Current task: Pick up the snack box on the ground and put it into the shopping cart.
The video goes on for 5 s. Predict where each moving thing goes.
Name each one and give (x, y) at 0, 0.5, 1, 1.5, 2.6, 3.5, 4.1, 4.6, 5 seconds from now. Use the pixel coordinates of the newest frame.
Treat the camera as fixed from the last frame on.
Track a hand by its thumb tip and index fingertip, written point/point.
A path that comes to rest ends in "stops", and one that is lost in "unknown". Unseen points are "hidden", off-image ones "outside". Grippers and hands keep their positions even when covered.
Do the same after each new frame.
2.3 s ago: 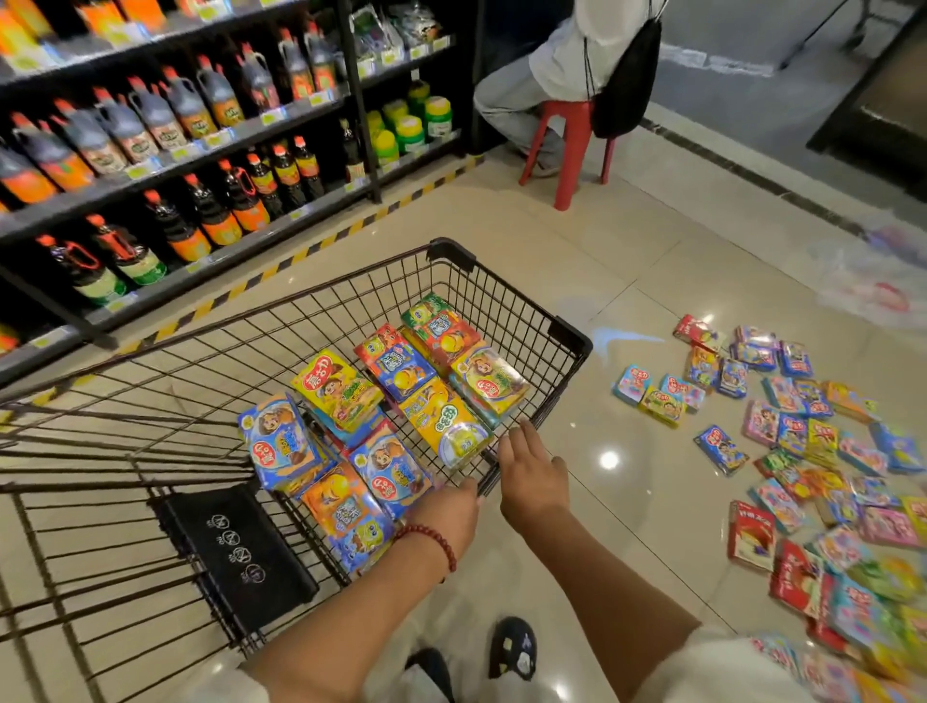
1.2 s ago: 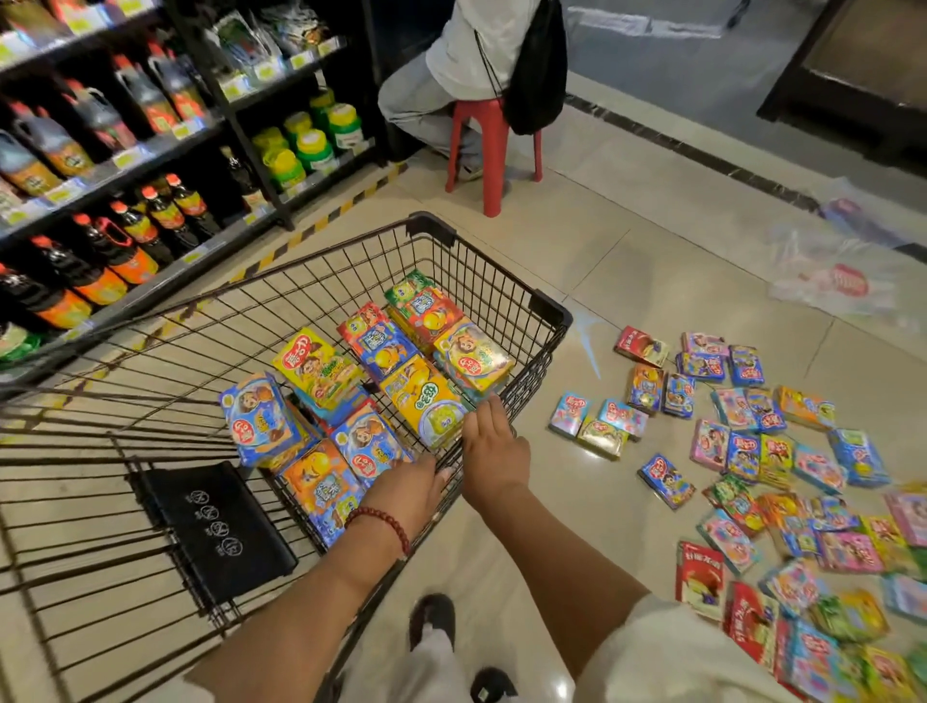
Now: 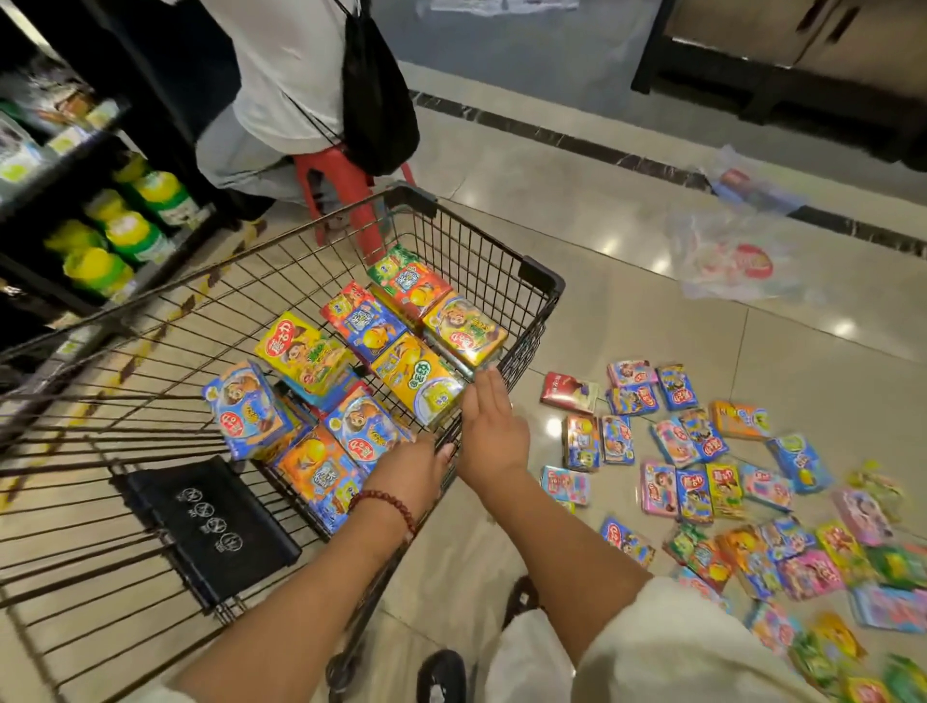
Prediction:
black wire shopping cart: (282, 413) (323, 354) (275, 401) stops
light blue snack box: (508, 498) (508, 498) (508, 498) (508, 498) (511, 497) (578, 450) (635, 328) (358, 293) (206, 373)
yellow snack box: (544, 517) (544, 517) (544, 517) (544, 517) (542, 520) (634, 467) (765, 330) (468, 240) (299, 303)
left hand: (448, 440)/(428, 440) (485, 357)/(464, 363) (512, 371)/(503, 332) (544, 493)/(531, 477) (520, 513)/(498, 500) (585, 460)/(564, 451) (659, 348)/(612, 336) (385, 288)/(360, 298) (242, 367)/(234, 382)
right hand: (463, 440)/(474, 372) (495, 363)/(507, 304) (562, 377)/(562, 314) (604, 514)/(607, 482) (551, 545)/(560, 517) (644, 467)/(655, 475) (800, 336)/(764, 345) (485, 228)/(488, 238) (291, 287)/(320, 292)

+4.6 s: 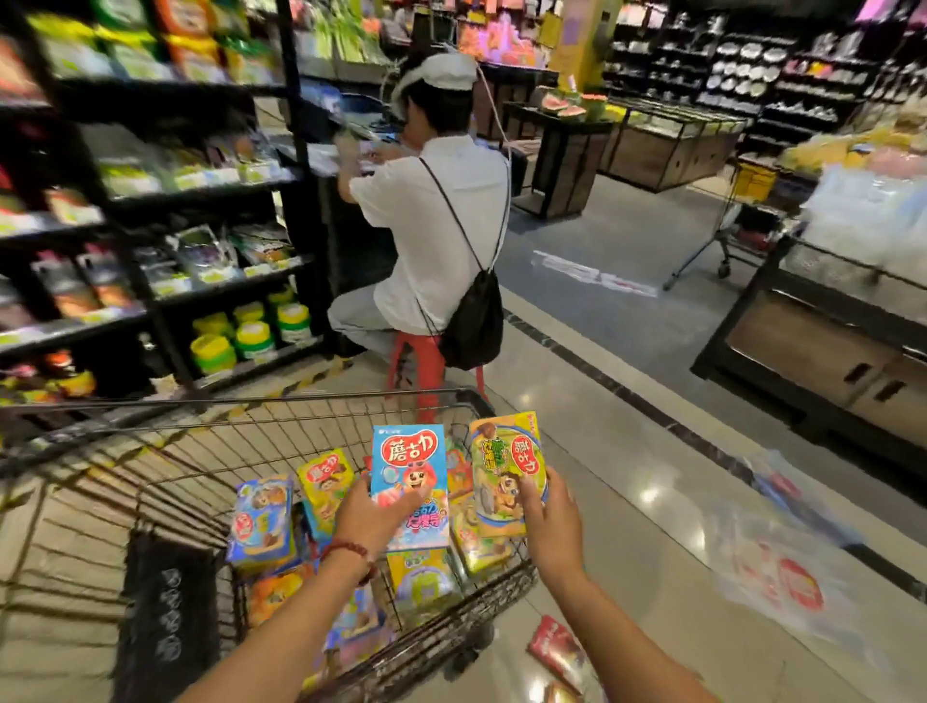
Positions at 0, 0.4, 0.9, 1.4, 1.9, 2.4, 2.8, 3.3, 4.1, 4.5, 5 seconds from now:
light blue snack box: (410, 484) (268, 494) (264, 503) (275, 504) (266, 491) (274, 482) stops
yellow snack box: (507, 473) (360, 462) (335, 471) (335, 484) (333, 478) (333, 470) stops
left hand: (431, 488)/(407, 482) (290, 495)/(275, 503) (278, 506)/(263, 509) (288, 505)/(263, 516) (285, 493)/(252, 496) (427, 476)/(414, 444) (609, 594)/(603, 536) outside outside outside outside
right hand: (522, 470)/(523, 476) (361, 450)/(378, 458) (347, 462)/(355, 472) (342, 474)/(358, 480) (358, 471)/(377, 473) (458, 512)/(478, 495) (625, 645)/(652, 618) outside outside outside outside

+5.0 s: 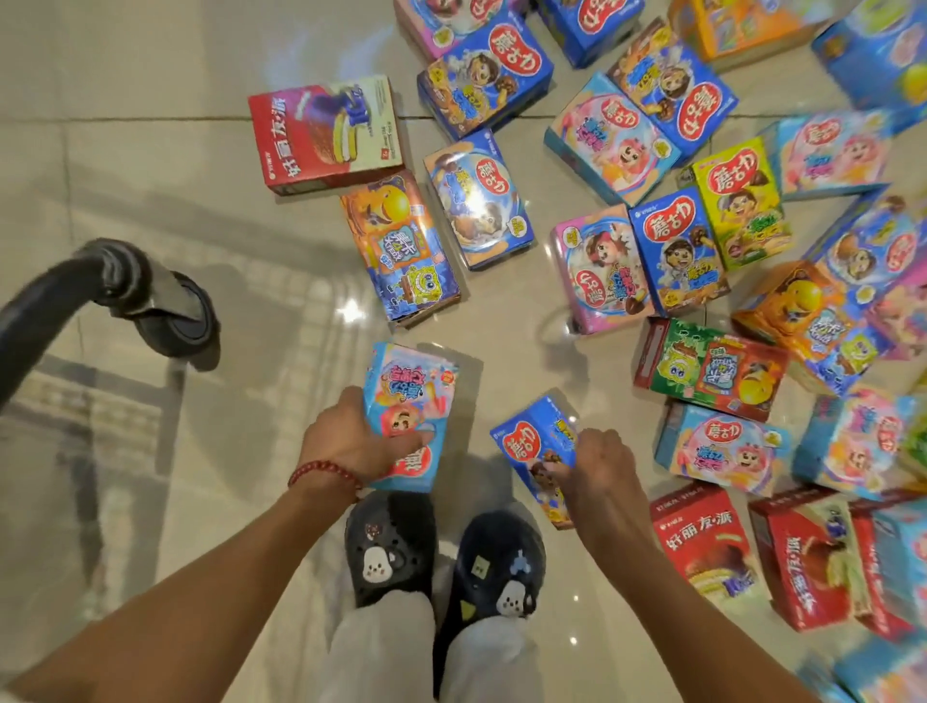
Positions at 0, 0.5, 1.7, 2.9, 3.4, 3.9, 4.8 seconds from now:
light blue and pink snack box: (407, 415) (186, 246) hidden hidden hidden hidden hidden
dark blue snack box: (542, 457) (709, 299) hidden hidden hidden hidden hidden
left hand: (430, 432)/(382, 410) (267, 277)/(191, 244) unknown
right hand: (546, 456)/(574, 444) (919, 211)/(827, 243) unknown

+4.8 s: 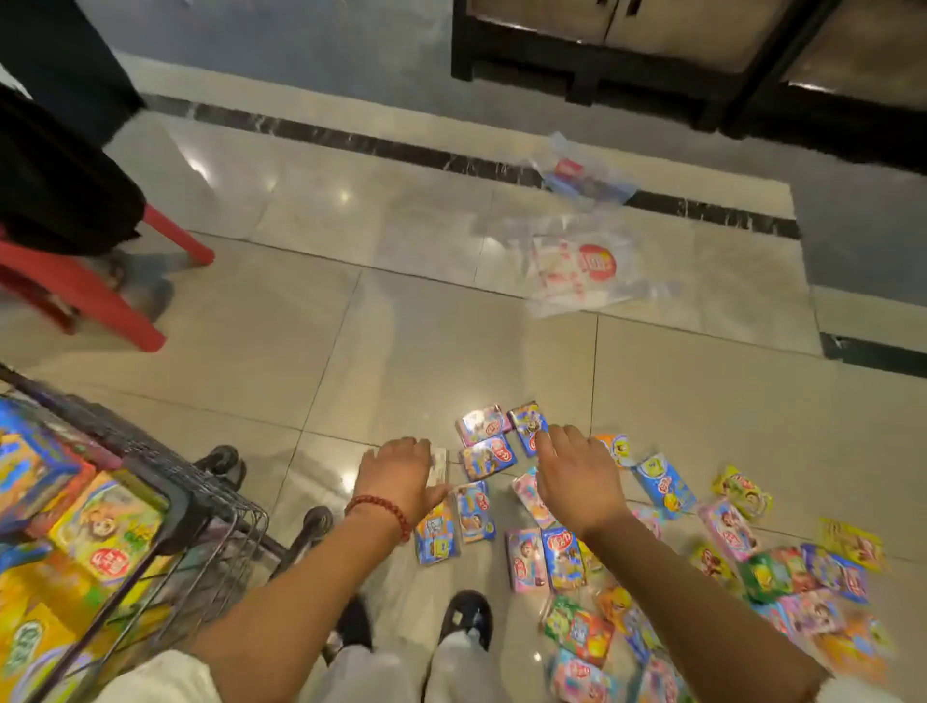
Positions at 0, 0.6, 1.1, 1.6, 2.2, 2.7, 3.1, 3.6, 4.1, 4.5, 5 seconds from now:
orange and blue snack box: (436, 533) (436, 533) (437, 525) (427, 507) (416, 397) (51, 330) hidden hidden outside outside outside
blue and peach snack box: (475, 512) (475, 512) (474, 511) (476, 495) (499, 374) (275, 208) outside hidden outside outside outside
left hand: (452, 477)/(429, 443) (438, 531)/(414, 518) (450, 525)/(428, 527) (444, 499)/(419, 506) (441, 395)/(417, 392) (132, 305)/(95, 301) outside outside outside outside outside
right hand: (553, 490)/(548, 451) (476, 513)/(498, 490) (463, 519)/(492, 517) (482, 496)/(490, 494) (512, 378)/(521, 374) (321, 219)/(345, 202) outside outside outside outside outside

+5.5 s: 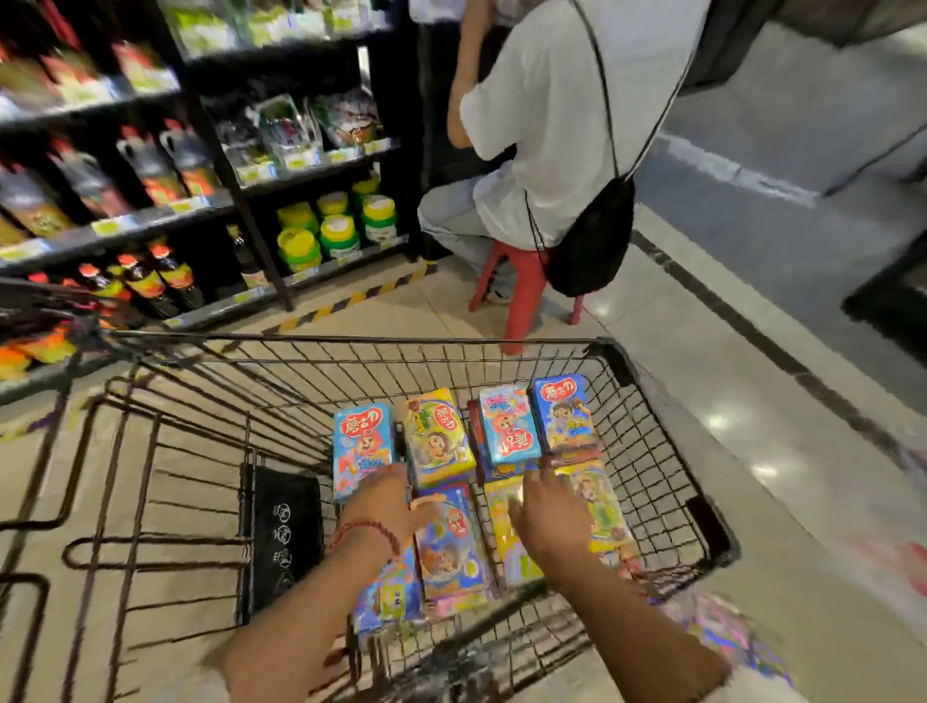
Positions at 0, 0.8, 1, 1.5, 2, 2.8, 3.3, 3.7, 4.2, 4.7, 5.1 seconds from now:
red and cream pie box: (639, 597) (639, 597) (639, 597) (639, 597) (639, 597) (639, 606) (652, 627) (735, 575) (858, 507) (847, 438) (641, 469)
dark blue snack box: (710, 650) (710, 650) (710, 650) (710, 650) (710, 650) (697, 657) (712, 669) (793, 623) outside (906, 424) (701, 424)
left hand: (443, 499)/(407, 469) (902, 587)/(923, 495) outside (855, 645)/(843, 586) (687, 611)/(687, 568) (639, 621)/(637, 582) (657, 634)/(641, 610) (746, 569)/(721, 554) (874, 497)/(827, 482) (856, 417)/(800, 415) (680, 448)/(577, 442)
right hand: (512, 488)/(528, 461) (888, 688)/outside outside outside (747, 653)/(763, 634) (703, 691)/(721, 655) (725, 668)/(735, 673) (820, 623)/(817, 631) outside outside (744, 418)/(740, 418)

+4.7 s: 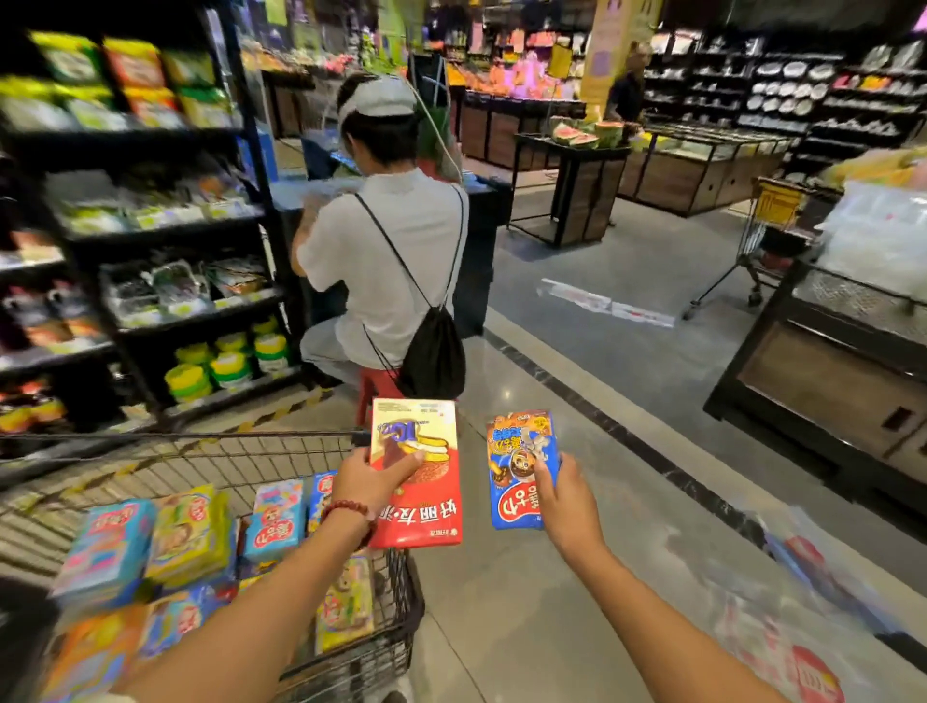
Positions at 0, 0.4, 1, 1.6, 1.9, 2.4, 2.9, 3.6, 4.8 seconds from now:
red and cream pie box: (414, 473) (251, 512) (235, 572) (272, 618) (273, 609) (277, 623) (277, 623) hidden hidden
dark blue snack box: (521, 470) (369, 483) (350, 549) (351, 602) (358, 612) (361, 607) (361, 607) hidden hidden
left hand: (421, 455)/(399, 460) (262, 486)/(241, 502) (254, 530)/(231, 566) (277, 602)/(253, 608) (281, 592)/(250, 613) (295, 524)/(273, 512) (453, 491)/(459, 450) outside outside
right hand: (537, 460)/(542, 465) (369, 469)/(382, 472) (341, 522)/(353, 531) (342, 570)/(352, 576) (349, 570)/(371, 574) (350, 519)/(369, 512) (478, 596)/(511, 572) outside outside

